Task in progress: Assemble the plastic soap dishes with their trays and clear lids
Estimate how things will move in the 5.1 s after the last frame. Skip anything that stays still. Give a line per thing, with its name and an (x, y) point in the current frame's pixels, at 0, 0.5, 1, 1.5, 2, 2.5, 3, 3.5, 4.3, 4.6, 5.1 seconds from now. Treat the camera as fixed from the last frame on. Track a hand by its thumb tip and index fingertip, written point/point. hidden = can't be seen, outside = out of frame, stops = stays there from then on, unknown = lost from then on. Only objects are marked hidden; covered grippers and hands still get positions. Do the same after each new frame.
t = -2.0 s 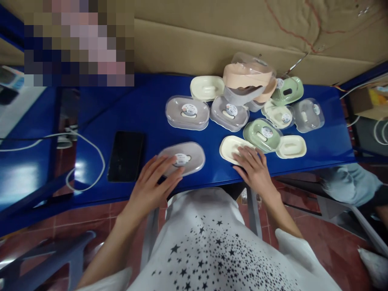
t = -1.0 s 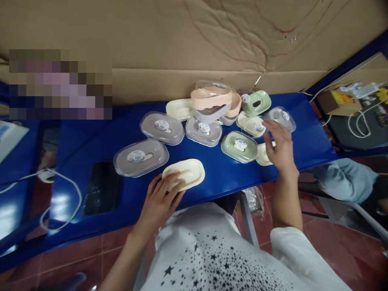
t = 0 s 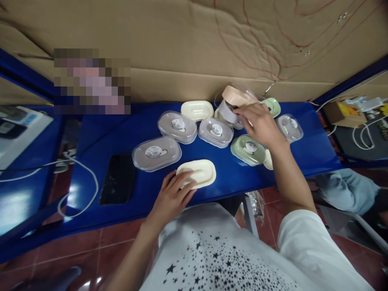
grey slotted soap dish: (230, 114) (218, 140) (198, 178) (198, 175) (198, 176) (199, 175) (202, 177) (198, 175) (176, 175) (170, 177) (170, 177)
clear lid with sticker: (249, 98) (249, 98) (249, 98) (258, 102) (230, 135) (197, 173) (200, 175) (198, 175) (176, 173) (171, 175) (171, 175)
cream soap dish tray: (268, 160) (268, 160) (268, 160) (268, 160) (268, 160) (268, 160) (268, 160) (268, 160) (274, 169) (245, 182) (206, 186)
peach slotted soap dish: (236, 96) (236, 96) (236, 96) (236, 96) (236, 96) (236, 96) (236, 96) (236, 96) (236, 96) (236, 96) (234, 106)
left hand: (192, 189)/(197, 185) (192, 193)/(194, 179) (185, 195)/(191, 185) (188, 192)/(192, 183) (194, 199)/(192, 185) (194, 193)/(192, 175) (192, 193)/(197, 181) (193, 192)/(195, 181) (184, 186)/(189, 175) (200, 200)/(211, 190) (200, 204)/(211, 199)
right hand: (240, 119)/(233, 111) (221, 161)/(213, 144) (205, 191)/(192, 188) (260, 114)/(268, 107) unknown

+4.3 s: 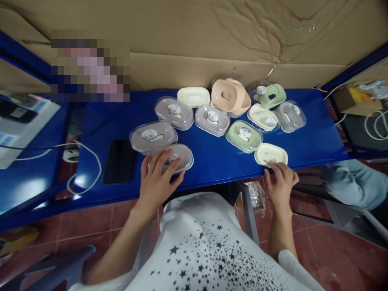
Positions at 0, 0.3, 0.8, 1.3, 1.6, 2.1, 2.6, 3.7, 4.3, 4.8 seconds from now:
cream soap dish tray: (271, 155) (238, 165) (196, 168) (195, 165) (196, 165) (204, 176) hidden hidden hidden hidden
peach slotted soap dish: (226, 95) (226, 95) (232, 91) (239, 97) (228, 142) (211, 169) (211, 168) (212, 164) stops
peach slotted soap dish: (242, 100) (242, 100) (242, 100) (242, 100) (242, 100) (242, 100) (242, 100) (225, 138) (220, 127) (220, 127)
clear lid with sticker: hidden hidden hidden (226, 84) (226, 84) (226, 84) (226, 84) (232, 143) (224, 146) (212, 168)
left hand: (180, 170)/(183, 158) (195, 184)/(205, 174) (195, 188)/(205, 183) (197, 188)/(205, 182) (193, 185)/(200, 182) (197, 183)/(204, 172) (198, 183)/(207, 173) (202, 180)/(209, 172) (203, 179)/(210, 173) (203, 180)/(202, 166)
right hand: (267, 171)/(267, 163) (238, 183)/(232, 176) (198, 96)/(196, 93) (239, 96)/(245, 87) (235, 141)/(239, 123) (220, 168)/(215, 150) (222, 179)/(215, 162) (231, 149)/(230, 149) (225, 154)/(222, 153) (210, 190)/(205, 170)

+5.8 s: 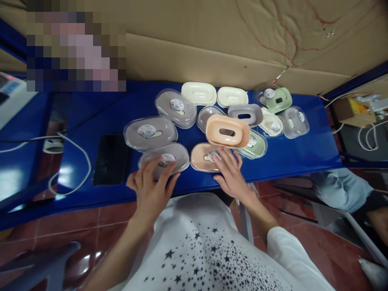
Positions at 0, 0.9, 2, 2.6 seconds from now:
grey slotted soap dish: (164, 160) (163, 149) stops
clear lid with sticker: (164, 158) (163, 147) stops
peach slotted soap dish: (211, 158) (217, 146) stops
peach slotted soap dish: (228, 132) (238, 168) (136, 158) (187, 177)
clear lid with sticker: (212, 157) (218, 144) stops
cream soap dish tray: (233, 97) (233, 97) (236, 87) (197, 189)
left hand: (175, 174)/(174, 162) (211, 175)/(225, 164) (148, 175)/(134, 165) (184, 191)/(182, 180)
right hand: (215, 174)/(214, 155) (260, 171)/(251, 160) (239, 96)/(235, 88) (212, 176)/(204, 171)

